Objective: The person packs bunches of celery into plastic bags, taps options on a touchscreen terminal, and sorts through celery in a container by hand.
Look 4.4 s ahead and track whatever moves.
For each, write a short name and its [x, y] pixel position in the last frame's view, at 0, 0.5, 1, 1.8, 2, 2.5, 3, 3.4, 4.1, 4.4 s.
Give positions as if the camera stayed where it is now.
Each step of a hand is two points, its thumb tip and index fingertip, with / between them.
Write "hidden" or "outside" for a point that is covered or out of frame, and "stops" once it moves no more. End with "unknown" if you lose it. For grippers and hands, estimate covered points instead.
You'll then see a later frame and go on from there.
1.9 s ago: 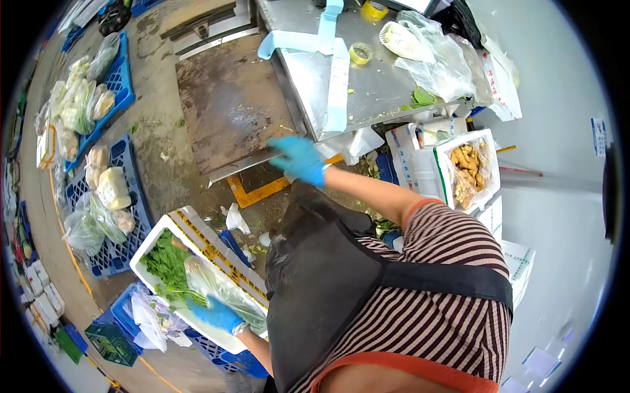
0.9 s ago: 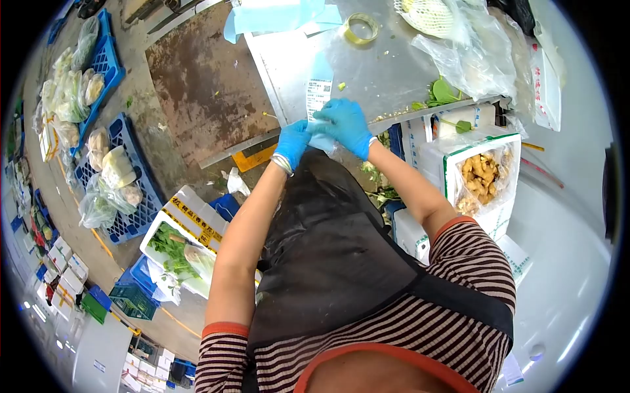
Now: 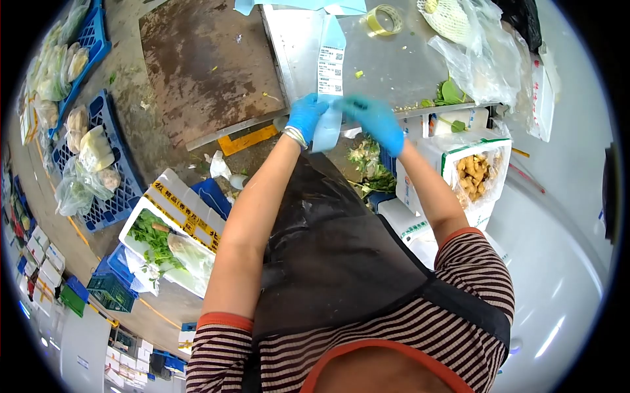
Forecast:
tied clear bag of celery: [192, 256] [192, 256] [192, 256] [199, 279] [202, 275] [171, 294] [57, 262] [65, 52] stops
light blue label backing strip: [330, 84] [332, 80] [302, 87] stops
white printed label: [330, 84] [353, 62] [252, 165] [182, 263] [176, 275] [176, 275] [176, 275] [176, 275] hidden hidden
white printed label: [332, 59] [332, 60] [308, 72] stops
left hand: [328, 104]/[331, 99] [327, 104]/[326, 98] [217, 179]/[183, 165] [217, 267]/[207, 263] [215, 268]/[207, 263] [187, 296]/[184, 292] [103, 303]/[98, 307] [117, 278]/[108, 277] [198, 269]/[191, 258] [234, 245]/[229, 231]
right hand: [344, 105]/[341, 104] [362, 58]/[359, 64] [264, 71]/[264, 65] [185, 256]/[179, 260] [173, 269]/[159, 269] [173, 303]/[167, 293] [47, 236]/[45, 229] [34, 156]/[36, 152] [290, 220]/[291, 216] [340, 203]/[335, 209]

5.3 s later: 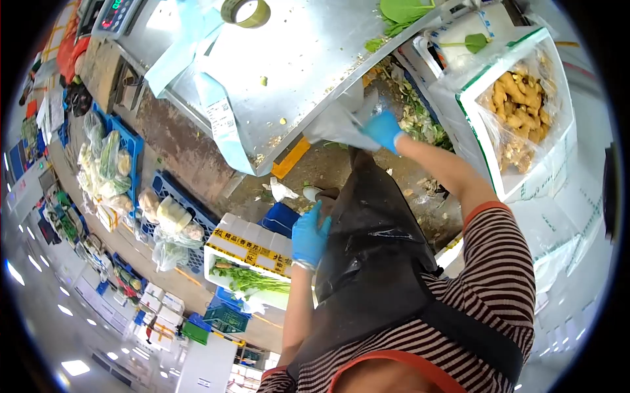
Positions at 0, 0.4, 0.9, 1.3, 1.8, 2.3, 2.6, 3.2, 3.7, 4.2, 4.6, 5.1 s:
clear plastic bag: [340, 126] [368, 150] [304, 222] [268, 232] [243, 272] [180, 211] [187, 139] [194, 146] stops
left hand: [330, 219]/[320, 204] [348, 196]/[337, 183] [285, 262]/[291, 251] [264, 284]/[267, 280] [234, 313]/[212, 315] [150, 279]/[136, 281] [186, 232]/[167, 236] [305, 294]/[303, 297] [304, 286]/[304, 286] [295, 288]/[301, 285] [308, 282]/[304, 285] [308, 287]/[305, 288]
right hand: [369, 125]/[375, 123] [368, 208]/[375, 204] [298, 265]/[310, 268] [258, 271]/[260, 269] [219, 317]/[219, 311] [135, 242]/[116, 243] [211, 151]/[214, 144] [215, 262]/[208, 252] [276, 284]/[276, 284] [290, 291]/[291, 291] [294, 296]/[294, 291] [296, 289]/[301, 285]

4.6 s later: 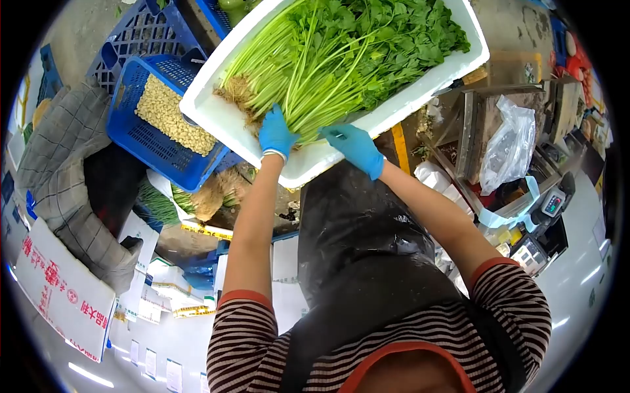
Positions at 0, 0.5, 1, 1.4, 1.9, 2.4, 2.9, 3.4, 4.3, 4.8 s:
clear plastic bag: [509, 144] [509, 144] [509, 144] [509, 144] [509, 144] [509, 144] [509, 144] [509, 144] [522, 136] [508, 134]
large celery bunch: [330, 88] [322, 92] [342, 111] [365, 116] [401, 131] [542, 211] [445, 149] [503, 136] [506, 118] [507, 123]
left hand: [300, 134]/[279, 111] [292, 134]/[281, 121] [308, 159]/[297, 147] [358, 139]/[350, 126] [350, 113]/[324, 77] [371, 110]/[348, 70] [460, 152]/[460, 150] [515, 179]/[514, 153] [534, 122]/[528, 117] [518, 128]/[512, 121]
right hand: [325, 138]/[323, 129] [316, 127]/[310, 129] [329, 135]/[321, 135] [360, 150]/[347, 146] [413, 164]/[380, 156] [522, 263]/[491, 238] [468, 185]/[437, 183] [494, 198]/[497, 177] [518, 154]/[519, 150] [512, 156]/[511, 155]

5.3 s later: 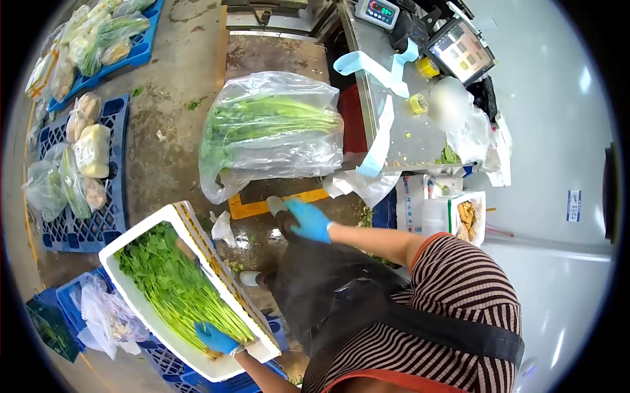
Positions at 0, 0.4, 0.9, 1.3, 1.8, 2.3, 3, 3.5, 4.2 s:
clear plastic bag: [274, 133] [274, 133] [274, 133] [274, 133] [274, 133] [274, 133] [268, 131] [280, 106] [278, 117]
small celery bunch: hidden hidden hidden [225, 328] [225, 336] [215, 337] [211, 242] [266, 120] hidden
left hand: [209, 322]/[197, 322] [257, 331]/[252, 331] [250, 331]/[237, 335] [244, 348]/[236, 347] [251, 360]/[251, 355] [238, 308]/[219, 307] [212, 180]/[204, 177] [207, 170]/[206, 167] [226, 210]/[211, 211]
right hand: [293, 224]/[287, 203] [271, 308]/[262, 298] [277, 332]/[266, 325] [272, 327]/[261, 318] [235, 356]/[235, 353] [245, 352]/[243, 351] [258, 200]/[243, 195] [298, 101]/[300, 100] [316, 193]/[305, 173]

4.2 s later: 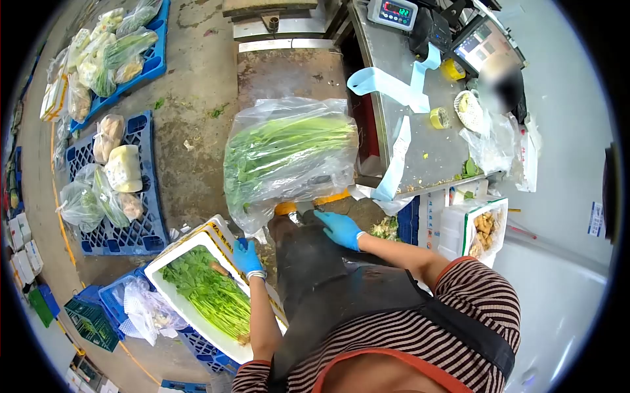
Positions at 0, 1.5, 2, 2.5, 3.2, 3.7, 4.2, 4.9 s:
clear plastic bag: [289, 157] [288, 152] [284, 157] [284, 158] [279, 163] [292, 157] [271, 176] [289, 190]
large celery bunch: [285, 144] [285, 144] [285, 144] [278, 147] [285, 148] [285, 148] [268, 179] [276, 193]
single celery stalk: hidden [313, 167] [296, 177] [268, 233] [243, 343] hidden hidden hidden
left hand: [251, 239]/[238, 238] [261, 208]/[262, 208] [310, 184]/[313, 185] [273, 270]/[281, 269] [258, 355]/[248, 352] [260, 212]/[240, 214] [204, 229]/[205, 218] [235, 230]/[234, 188]
right hand: [326, 229]/[317, 211] [322, 169]/[320, 173] [310, 199]/[310, 199] [275, 140]/[283, 146] [307, 197]/[315, 207] [325, 204]/[328, 187] [341, 131]/[338, 111] [367, 154]/[355, 151]

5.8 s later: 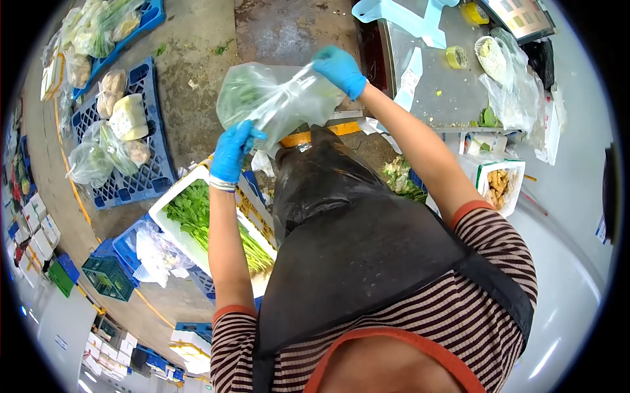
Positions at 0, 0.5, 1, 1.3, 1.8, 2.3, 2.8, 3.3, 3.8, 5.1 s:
light blue label backing strip: [408, 84] [408, 84] [408, 84] [408, 84] [408, 84] [395, 85] [433, 91] [427, 87] stops
clear plastic bag: [279, 101] [291, 86] [285, 81] [285, 52] [287, 59] [287, 59] [287, 59] [279, 59] [277, 66] [99, 158]
large celery bunch: [276, 101] [292, 82] [279, 90] [286, 45] [289, 52] [289, 52] [289, 52] [279, 49] [273, 56] [101, 156]
left hand: [254, 127]/[262, 125] [280, 112]/[270, 80] [275, 35]/[276, 38] [282, 95]/[278, 98] [383, 96]/[366, 79] [397, 98]/[395, 96] [434, 92]/[430, 84] [304, 75]/[286, 44] [286, 100]/[284, 73] [85, 185]/[83, 184]
right hand: [309, 68]/[310, 66] [287, 103]/[276, 102] [310, 28]/[302, 34] [318, 61]/[312, 63] [415, 101]/[417, 95] [407, 96]/[405, 88] [492, 77]/[492, 78] [312, 17]/[310, 15] [296, 60]/[281, 42] [313, 119]/[309, 109]

